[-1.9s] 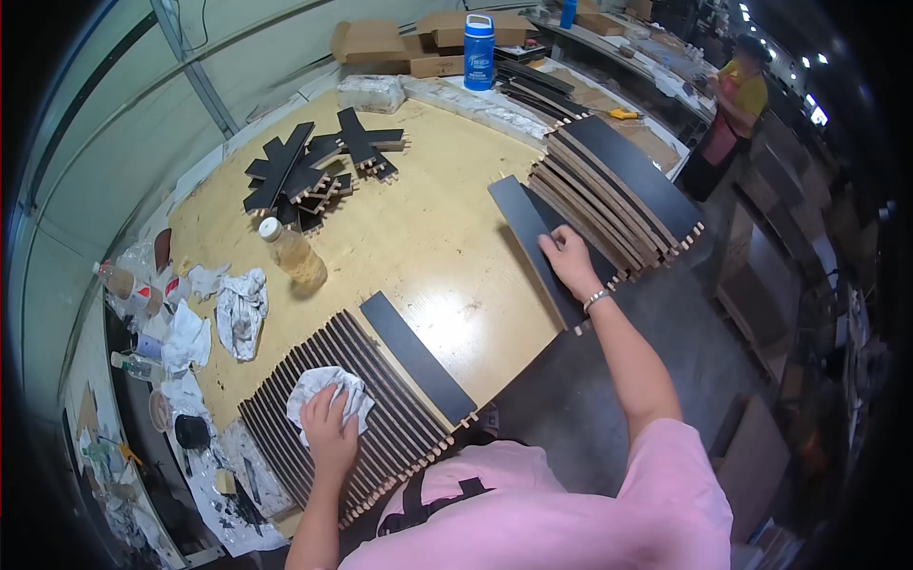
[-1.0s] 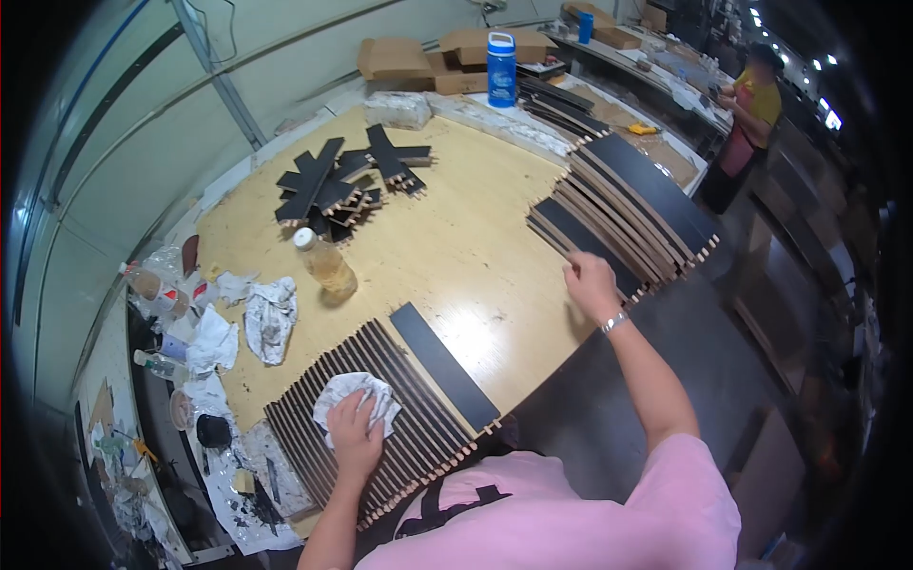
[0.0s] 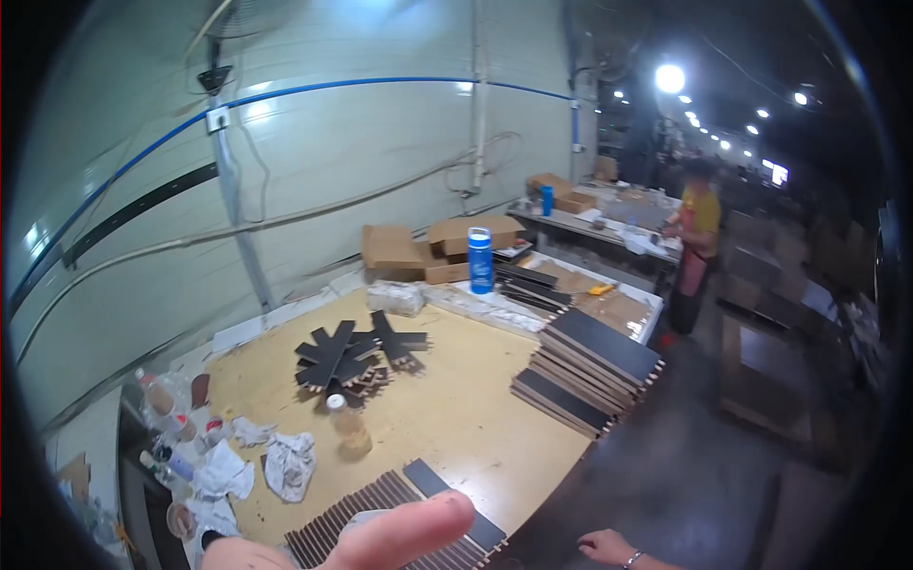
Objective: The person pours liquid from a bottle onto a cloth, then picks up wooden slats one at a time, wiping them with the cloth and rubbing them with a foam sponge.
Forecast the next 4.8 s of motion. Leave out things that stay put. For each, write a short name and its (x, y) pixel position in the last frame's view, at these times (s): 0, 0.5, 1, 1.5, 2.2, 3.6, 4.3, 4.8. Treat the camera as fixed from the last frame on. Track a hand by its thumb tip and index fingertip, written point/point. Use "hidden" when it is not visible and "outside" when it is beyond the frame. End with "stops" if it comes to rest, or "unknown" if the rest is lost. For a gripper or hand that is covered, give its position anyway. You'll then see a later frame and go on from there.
left hand: (446, 534)/(423, 484) outside/(454, 544) outside outside outside unknown
right hand: (579, 550)/(578, 544) outside/(574, 569) outside outside outside outside (498, 509)/(495, 506) (474, 522)/(470, 496)

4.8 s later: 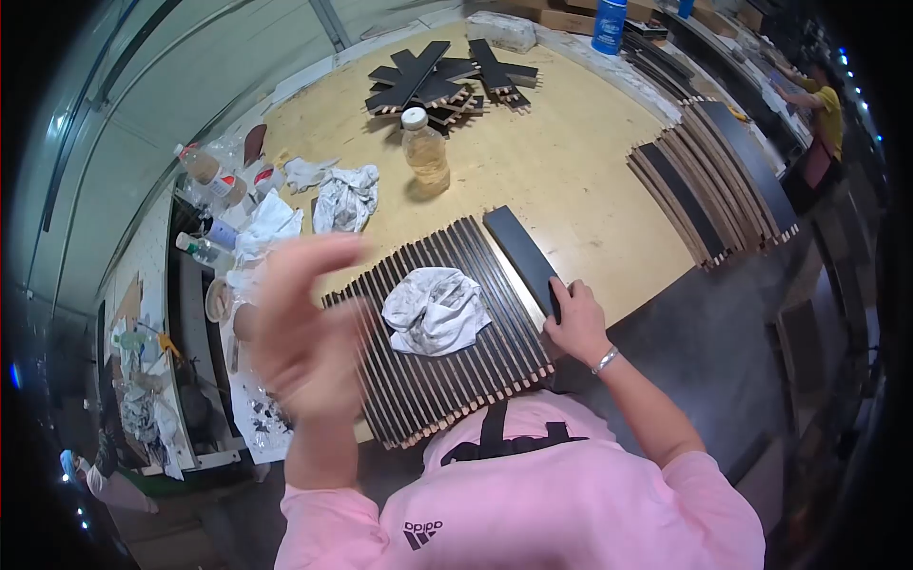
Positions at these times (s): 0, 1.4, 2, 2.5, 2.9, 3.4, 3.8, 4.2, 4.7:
white wiping cloth: (435, 311) (506, 298) (572, 340) (554, 338) (439, 290) (451, 329) (469, 339) (450, 325) (430, 319)
black wooden slat: (526, 262) (580, 276) (543, 239) (510, 297) (530, 316) (497, 322) (523, 323) (535, 328) (550, 337)
left hand: (365, 304)/(341, 244) (517, 261)/(511, 221) (538, 367)/(568, 358) (522, 346)/(545, 336) (425, 264)/(433, 256) (451, 305)/(452, 299) (464, 328)/(460, 317) (434, 333)/(434, 311) (365, 347)/(358, 334)
right hand: (552, 314)/(558, 277) (613, 303)/(583, 305) (590, 279)/(556, 279) (575, 333)/(540, 333) (581, 349)/(541, 358) (543, 362)/(525, 358) (530, 372)/(541, 330) (541, 374)/(553, 337) (550, 380)/(557, 346)

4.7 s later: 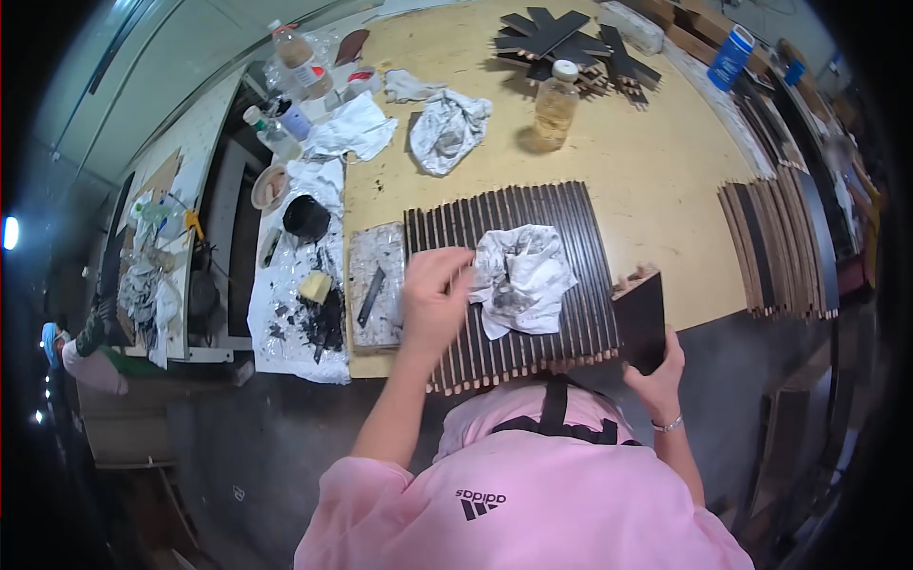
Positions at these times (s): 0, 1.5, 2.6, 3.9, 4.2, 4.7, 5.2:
white wiping cloth: (521, 279) (521, 279) (521, 279) (521, 279) (521, 279) (524, 276) (496, 258)
black wooden slat: (641, 322) (645, 358) (681, 333) (640, 295) (606, 268) (595, 275) (553, 277)
thin dark scraper blade: (371, 296) (624, 352) (601, 294) (543, 303) (365, 282) (357, 293) (357, 293)
left hand: (463, 273)/(463, 257) (588, 335)/(608, 324) (582, 307)/(593, 291) (527, 309)/(533, 296) (360, 296)/(359, 286) (496, 281)/(488, 265) (482, 254)/(477, 245)
right hand: (629, 363)/(645, 332) (631, 390)/(645, 355) (674, 350)/(663, 335) (658, 268)/(614, 268) (617, 271)/(602, 260) (600, 265)/(593, 264) (567, 258)/(571, 248)

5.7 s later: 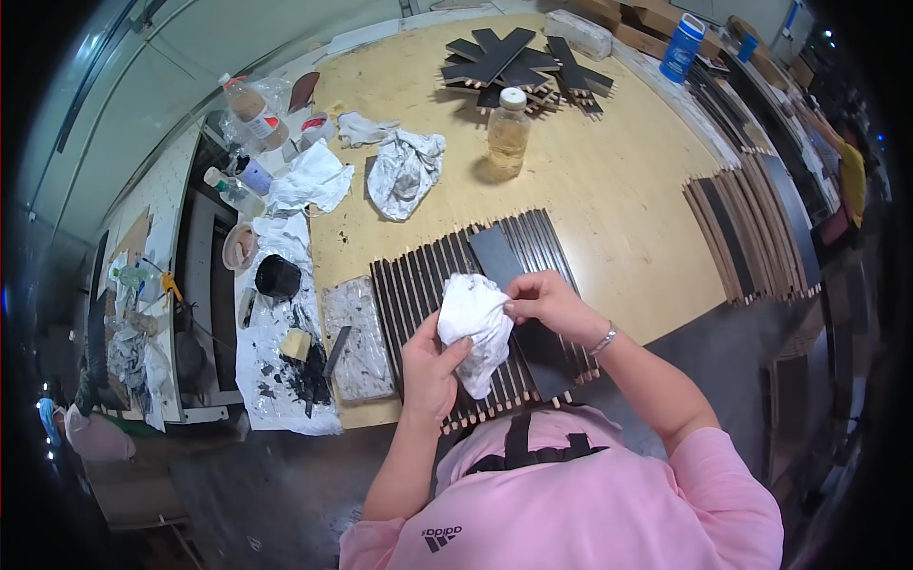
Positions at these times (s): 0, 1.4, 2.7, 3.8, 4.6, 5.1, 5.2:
white wiping cloth: (474, 328) (466, 321) (470, 326) (547, 333) (513, 334) (530, 400) (523, 340)
bottle of yellowish liquid: (508, 135) (509, 275) (500, 239) (490, 137) stops
black wooden slat: (522, 316) (522, 316) (522, 316) (514, 289) (526, 291) (534, 302) (534, 302)
left hand: (473, 342)/(460, 306) (427, 302)/(447, 284) (424, 307)/(450, 291) (529, 346)/(546, 334) (510, 364)/(530, 353) (519, 409)/(542, 403) (497, 347)/(514, 333)
right hand: (507, 303)/(506, 306) (549, 275)/(520, 247) (537, 237)/(514, 210) (537, 392)/(567, 359) (541, 390)/(569, 363) (570, 421)/(595, 386) (568, 418)/(596, 382)

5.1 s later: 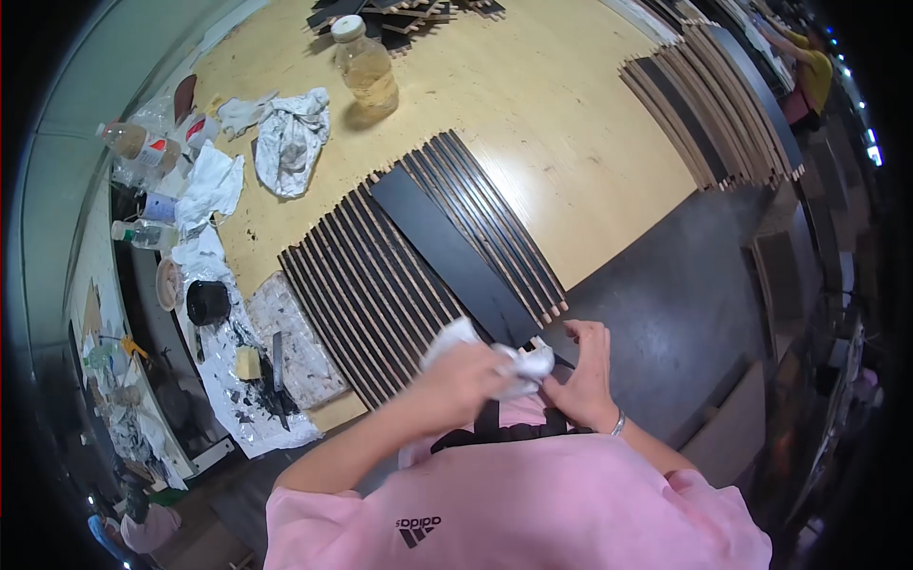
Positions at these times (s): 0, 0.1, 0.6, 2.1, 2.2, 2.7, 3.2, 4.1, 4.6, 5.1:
white wiping cloth: (492, 359) (461, 296) (355, 174) (455, 301) (409, 299) (412, 291) (412, 285) (413, 288) (541, 229) (423, 177)
black wooden slat: (454, 258) (454, 258) (450, 259) (523, 262) (566, 222) (688, 110) (697, 111) (706, 119) stops
black wooden slat: hidden hidden hidden hidden (499, 226) (499, 226) (499, 226) (547, 198) (503, 225) (517, 278)
left hand: (479, 376)/(504, 364) (427, 316)/(441, 295) (358, 188)/(361, 172) (428, 354)/(442, 337) (395, 320)/(398, 298) (393, 302)/(391, 285) (394, 300)/(391, 283) (389, 299)/(386, 282) (528, 249)/(548, 225) (415, 183)/(417, 169)
right hand: (545, 371)/(564, 326) (542, 370)/(563, 323) (504, 348)/(526, 310) (587, 312)/(547, 310) (611, 300)/(577, 284) (707, 173)/(724, 150) (711, 171)/(725, 156) (575, 221)/(560, 227) (569, 246)/(536, 258) (561, 274)/(522, 292)

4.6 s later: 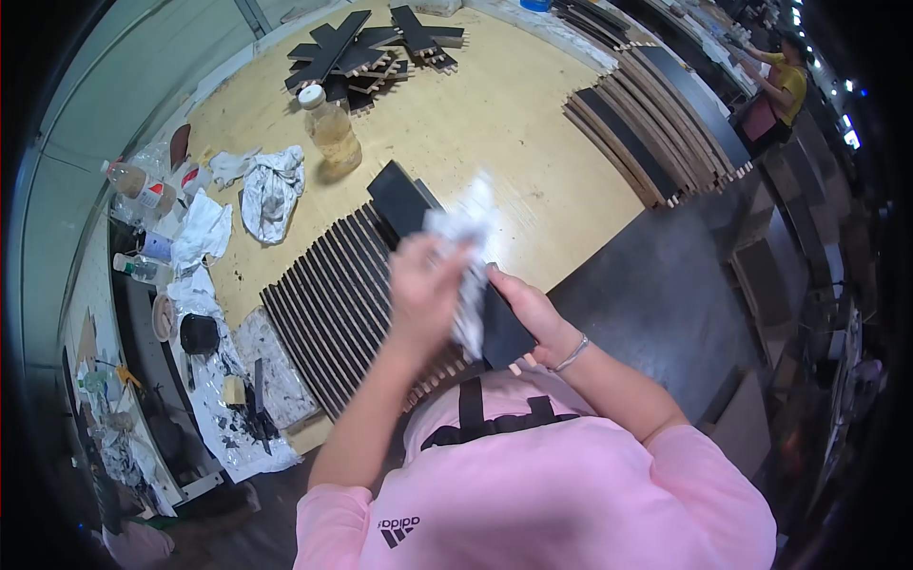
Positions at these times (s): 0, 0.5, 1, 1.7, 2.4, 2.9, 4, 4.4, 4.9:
white wiping cloth: (462, 256) (370, 221) (505, 337) (346, 258) (338, 246) (413, 195) (336, 229) (463, 268) (390, 274)
black wooden slat: (442, 259) (456, 305) (491, 228) (446, 293) (464, 272) (472, 308) (456, 311) (464, 293) (626, 133)
left hand: (453, 275)/(466, 252) (364, 227)/(365, 215) (464, 367)/(481, 350) (329, 240)/(341, 231) (326, 238)/(337, 225) (425, 250)/(431, 220) (320, 229)/(320, 215) (430, 305)/(437, 277) (379, 292)/(376, 279)
right hand: (493, 270)/(465, 283) (487, 295)/(454, 313) (524, 235)/(482, 248) (495, 306)/(459, 313) (493, 309)/(473, 289) (497, 285)/(461, 313) (503, 309)/(476, 344) (508, 289)/(486, 315) (624, 160)/(630, 140)

